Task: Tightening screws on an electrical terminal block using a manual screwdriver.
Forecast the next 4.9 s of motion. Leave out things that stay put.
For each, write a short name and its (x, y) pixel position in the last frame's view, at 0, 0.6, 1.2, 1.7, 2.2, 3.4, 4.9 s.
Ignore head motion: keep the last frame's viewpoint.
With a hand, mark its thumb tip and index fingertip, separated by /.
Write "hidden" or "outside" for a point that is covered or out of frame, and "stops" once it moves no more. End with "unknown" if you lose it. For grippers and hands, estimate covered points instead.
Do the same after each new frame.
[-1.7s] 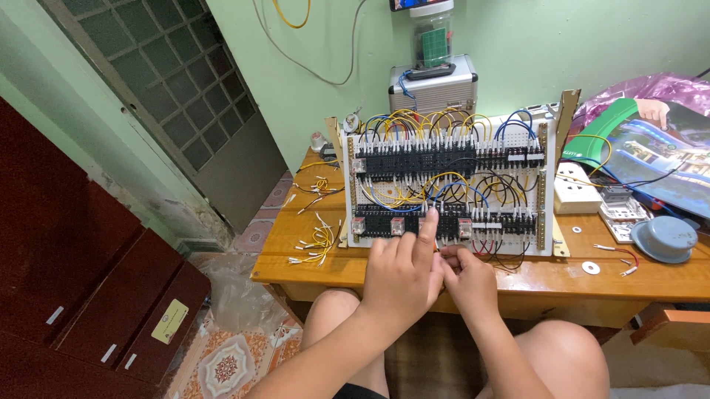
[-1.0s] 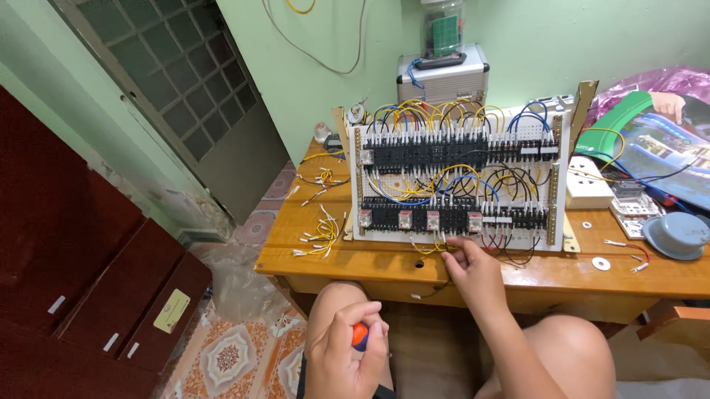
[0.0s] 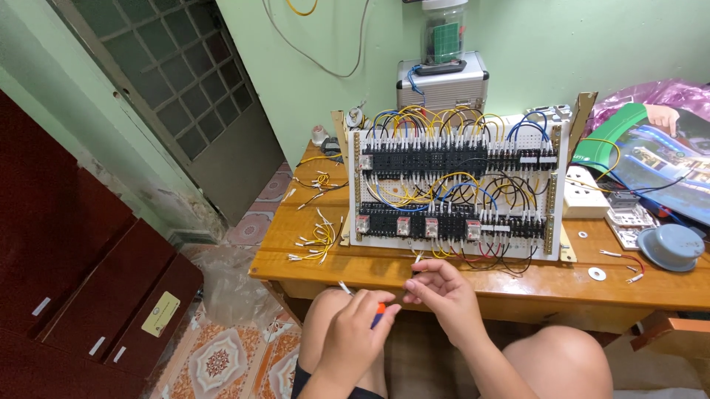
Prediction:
orange and blue screwdriver: (378, 315) (327, 237) (363, 277) (424, 267) (442, 264) (438, 261) (430, 258)
short black wire with white ends: (397, 297) (316, 234) hidden hidden hidden hidden hidden
left hand: (394, 309)/(389, 300) (334, 233)/(327, 233) (375, 277)/(377, 252) (443, 276)/(424, 273) (458, 287)/(460, 265) (450, 274)/(443, 254) (440, 283)/(442, 261)
right hand: (408, 286)/(412, 271) (448, 252)/(451, 248) (443, 252)/(445, 248) (441, 253)/(444, 249) (449, 262)/(446, 251) (445, 266)/(445, 251) (439, 267)/(441, 257)

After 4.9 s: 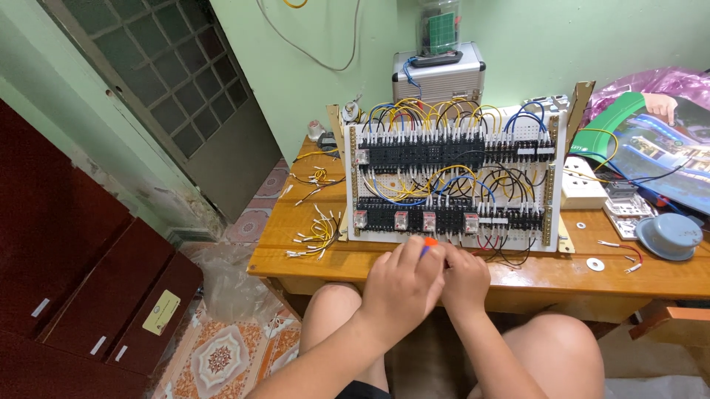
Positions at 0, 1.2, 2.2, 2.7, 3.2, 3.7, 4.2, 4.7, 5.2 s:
left hand: (437, 273)/(439, 250) (440, 265)/(437, 233) (431, 257)/(422, 250) (440, 257)/(430, 252) (448, 259)/(439, 246) (447, 256)/(435, 245) (434, 262)/(430, 241) (437, 257)/(430, 238) (416, 267)/(400, 246)
right hand: (437, 258)/(439, 248) (436, 258)/(436, 254) (432, 258)/(437, 255) (436, 251)/(447, 254) (445, 255)/(443, 245) (441, 255)/(443, 246) (439, 252)/(443, 252) (441, 258)/(443, 257) (445, 253)/(453, 263)

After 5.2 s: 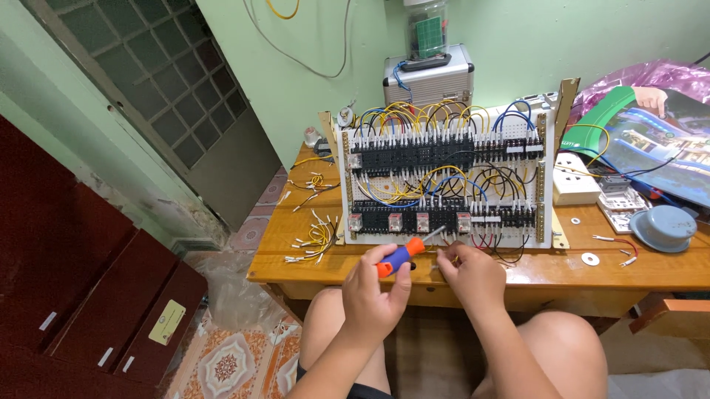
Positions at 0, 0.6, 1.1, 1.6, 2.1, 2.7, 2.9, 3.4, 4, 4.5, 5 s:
orange and blue screwdriver: (404, 254) (417, 259) (448, 256) (435, 251) (438, 250) (436, 249) (437, 246) (431, 251) (439, 255) (433, 256) (429, 255)
yellow jumper wire with white ends: (436, 246) (440, 252) hidden hidden hidden hidden hidden (451, 255) hidden hidden (440, 261)
left hand: (406, 270)/(390, 250) (423, 272)/(413, 251) (448, 277)/(453, 249) (456, 265)/(448, 248) (457, 269)/(456, 238) (452, 271)/(454, 246) (450, 266)/(449, 252) (441, 266)/(439, 257) (445, 269)/(452, 263) (442, 272)/(442, 266) (436, 271)/(431, 265)
right hand: (440, 254)/(449, 265) (450, 261)/(453, 255) (454, 253)/(452, 251) (452, 255)/(455, 255) (454, 252)/(460, 264) (460, 263)/(464, 264) (457, 263)/(460, 255) (463, 274)/(459, 268) (451, 260)/(451, 253) (447, 256)/(451, 255) (447, 254)/(451, 255)

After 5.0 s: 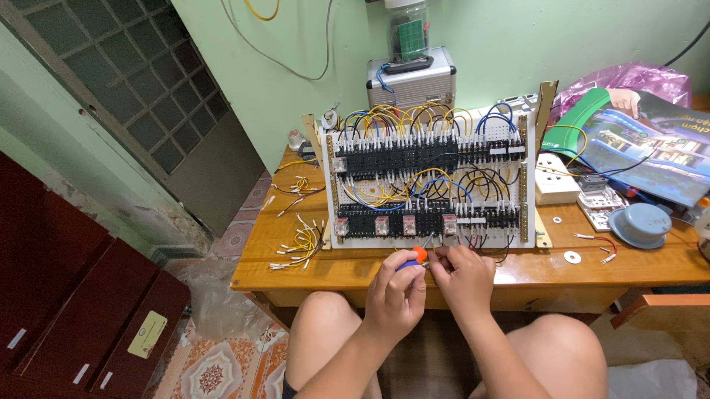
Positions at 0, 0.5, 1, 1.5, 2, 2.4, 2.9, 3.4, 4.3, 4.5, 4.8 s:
orange and blue screwdriver: (414, 259) (430, 264) (432, 256) (423, 254) (426, 258) (426, 256) (430, 274) (421, 261) (431, 256) stops
yellow jumper wire with white ends: (426, 264) hidden hidden hidden hidden hidden hidden (438, 255) stops
left hand: (422, 275)/(416, 269) (440, 284)/(446, 269) (441, 273)/(446, 268) (432, 285)/(432, 258) (443, 279)/(442, 250) (448, 273)/(439, 251) (446, 274)/(430, 253) (432, 266)/(419, 258) (441, 266)/(430, 259) stops
right hand: (433, 257)/(436, 258) (440, 261)/(438, 263) (445, 265)/(450, 275) (433, 261)/(436, 263) (437, 261)/(440, 269) (438, 264)/(439, 270) (441, 274)/(434, 267) (448, 252)/(447, 247) (445, 258)/(446, 261) (443, 258)/(444, 261) (448, 254)/(445, 256)

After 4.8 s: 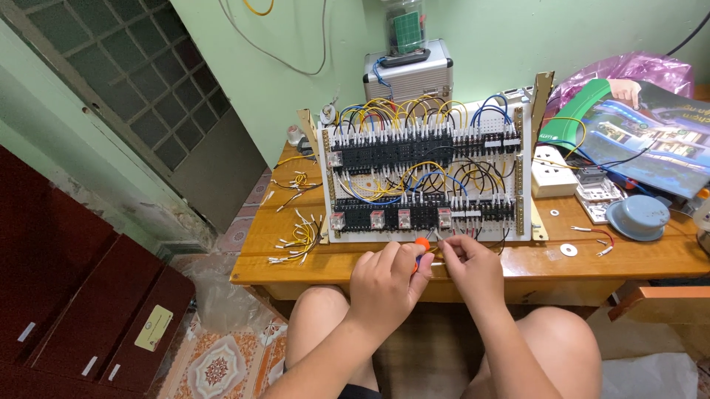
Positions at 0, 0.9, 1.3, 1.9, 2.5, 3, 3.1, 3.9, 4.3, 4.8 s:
orange and blue screwdriver: (420, 250) (439, 244) (433, 241) (430, 247) (430, 250) (433, 246) (435, 247) (440, 240) (433, 243) (440, 244)
yellow jumper wire with white ends: (436, 249) hidden hidden (451, 251) (453, 256) hidden hidden hidden hidden hidden
left hand: (430, 258)/(419, 250) (451, 262)/(449, 246) (444, 274)/(442, 243) (445, 260)/(421, 218) (440, 259)/(428, 247) (443, 260)/(430, 247) (450, 270)/(446, 250) (452, 259)/(446, 246) (450, 266)/(447, 241) (462, 258)/(447, 252)
right hand: (444, 247)/(441, 249) (448, 252)/(440, 243) (446, 247)/(442, 245) (452, 251)/(446, 249) (454, 252)/(450, 255) (444, 246)/(444, 239) (441, 252)/(440, 245) (448, 247)/(442, 252) (447, 249)/(442, 256) (451, 250)/(452, 267)

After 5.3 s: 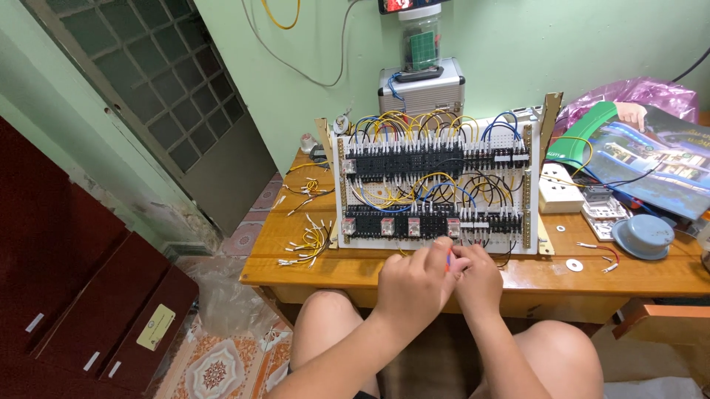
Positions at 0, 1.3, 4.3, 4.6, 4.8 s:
orange and blue screwdriver: (449, 258) (335, 365) hidden (326, 339) (348, 323)
yellow jumper wire with white ends: hidden (364, 264) (309, 241) hidden hidden
left hand: (465, 263)/(444, 246) (328, 357)/(329, 360) unknown
right hand: (451, 258)/(445, 257) (361, 255)/(365, 257) (309, 240)/(309, 235) (390, 254)/(387, 254) (523, 234)/(521, 232)

